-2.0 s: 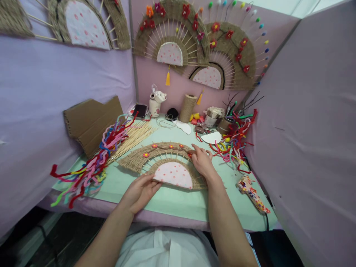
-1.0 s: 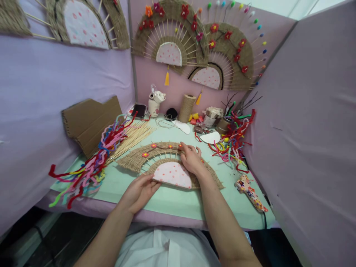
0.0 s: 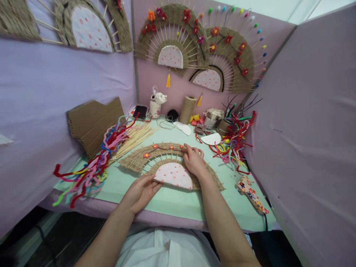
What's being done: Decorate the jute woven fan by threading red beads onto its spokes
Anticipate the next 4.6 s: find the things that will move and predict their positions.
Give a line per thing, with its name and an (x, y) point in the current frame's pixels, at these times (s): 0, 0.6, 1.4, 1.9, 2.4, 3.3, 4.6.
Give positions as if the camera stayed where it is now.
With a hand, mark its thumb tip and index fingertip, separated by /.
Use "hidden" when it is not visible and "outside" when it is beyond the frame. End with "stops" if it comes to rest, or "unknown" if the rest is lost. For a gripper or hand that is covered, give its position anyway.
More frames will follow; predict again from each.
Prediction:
left hand: (156, 175)/(156, 173) (156, 174)/(156, 173) (144, 186)/(151, 180) (188, 152)/(195, 151) (187, 153)/(189, 154) (186, 153)/(188, 154) (183, 148)/(185, 151)
right hand: (187, 154)/(183, 145) (199, 150)/(195, 141) (203, 154)/(198, 146) (201, 154)/(197, 147) (204, 159)/(199, 151) (202, 159)/(197, 152) (208, 157)/(203, 151)

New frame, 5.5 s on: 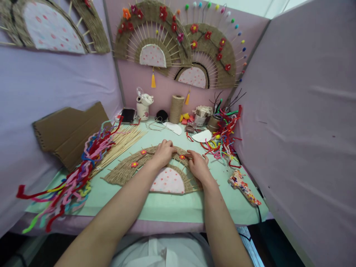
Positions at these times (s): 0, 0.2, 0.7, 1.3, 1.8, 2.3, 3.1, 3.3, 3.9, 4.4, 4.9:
left hand: (175, 152)/(177, 153) (176, 152)/(177, 153) (175, 152)/(177, 153) (175, 151)/(178, 153) (166, 141)/(174, 137) (186, 161)/(189, 161) (188, 161)/(191, 160) (189, 163)/(192, 163) (189, 164)/(193, 164) (190, 166)/(195, 166) (192, 166)/(195, 166)
right hand: (192, 160)/(186, 151) (191, 160)/(186, 150) (189, 160)/(185, 146) (188, 159)/(184, 145) (200, 152)/(199, 139) (205, 166)/(199, 157) (200, 169)/(193, 161) (202, 168)/(195, 161) (201, 169)/(194, 161) (203, 168)/(197, 162) (203, 167)/(197, 162)

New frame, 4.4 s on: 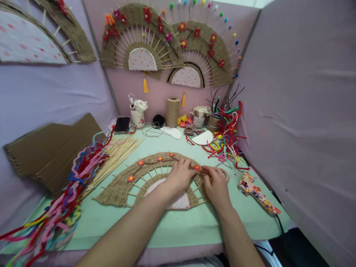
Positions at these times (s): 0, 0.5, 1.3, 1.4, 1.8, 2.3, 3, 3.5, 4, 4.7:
left hand: (193, 174)/(198, 173) (195, 174)/(199, 173) (157, 148)/(162, 141) (159, 153)/(164, 144) (164, 157)/(168, 155) (163, 158)/(167, 159) (166, 159)/(167, 160) (166, 158)/(168, 160) (163, 155)/(165, 156) (165, 160)/(166, 162)
right hand: (208, 175)/(200, 169) (208, 174)/(201, 169) (212, 172)/(204, 166) (205, 165)/(198, 158) (180, 156)/(174, 152) (174, 158)/(170, 159) (173, 160)/(170, 161) (172, 160)/(170, 161) (175, 158)/(171, 157) (183, 155)/(177, 155)

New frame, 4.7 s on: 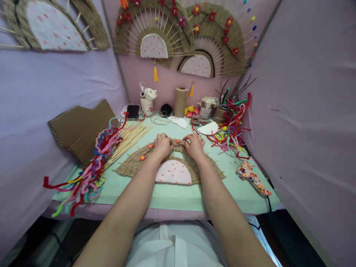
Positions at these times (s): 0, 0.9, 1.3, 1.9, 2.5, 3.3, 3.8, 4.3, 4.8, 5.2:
left hand: (172, 145)/(172, 146) (155, 129)/(157, 125) (156, 129)/(158, 125) (156, 129)/(159, 126) (156, 130)/(159, 126) (155, 130)/(158, 126) (154, 130)/(157, 126) (144, 128)/(146, 124) (154, 141)/(155, 141) (156, 146)/(156, 146)
right hand: (187, 142)/(183, 141) (183, 146)/(184, 146) (183, 146)/(183, 147) (187, 140)/(186, 140) (182, 145)/(182, 146) (181, 142)/(181, 144) (181, 143)/(181, 145) (180, 144)/(180, 145) (180, 140)/(182, 141) (180, 140)/(182, 141)

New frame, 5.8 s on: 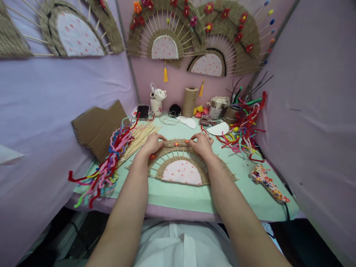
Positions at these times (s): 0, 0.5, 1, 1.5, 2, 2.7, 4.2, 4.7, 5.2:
left hand: (164, 142)/(166, 142) (166, 146)/(167, 146) (166, 142)/(169, 142) (170, 146)/(170, 147) (169, 142)/(170, 142) (173, 144)/(172, 143) (154, 152)/(153, 154) (156, 149)/(155, 151) (156, 152)/(156, 153)
right hand: (189, 140)/(191, 142) (189, 141)/(190, 142) (190, 141)/(190, 142) (190, 141)/(190, 142) (190, 140)/(190, 142) (189, 140)/(190, 142) (180, 145)/(178, 143) (183, 143)/(180, 141) (183, 143)/(181, 141)

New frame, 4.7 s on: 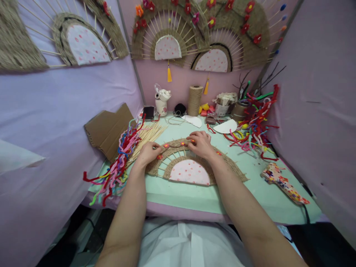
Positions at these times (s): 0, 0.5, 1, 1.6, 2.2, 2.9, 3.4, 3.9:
left hand: (162, 149)/(162, 151) (162, 152)/(163, 153) (165, 149)/(164, 150) (167, 146)/(164, 148) (166, 147)/(165, 148) (166, 148)/(169, 148) (163, 141)/(165, 140) (157, 138)/(158, 136)

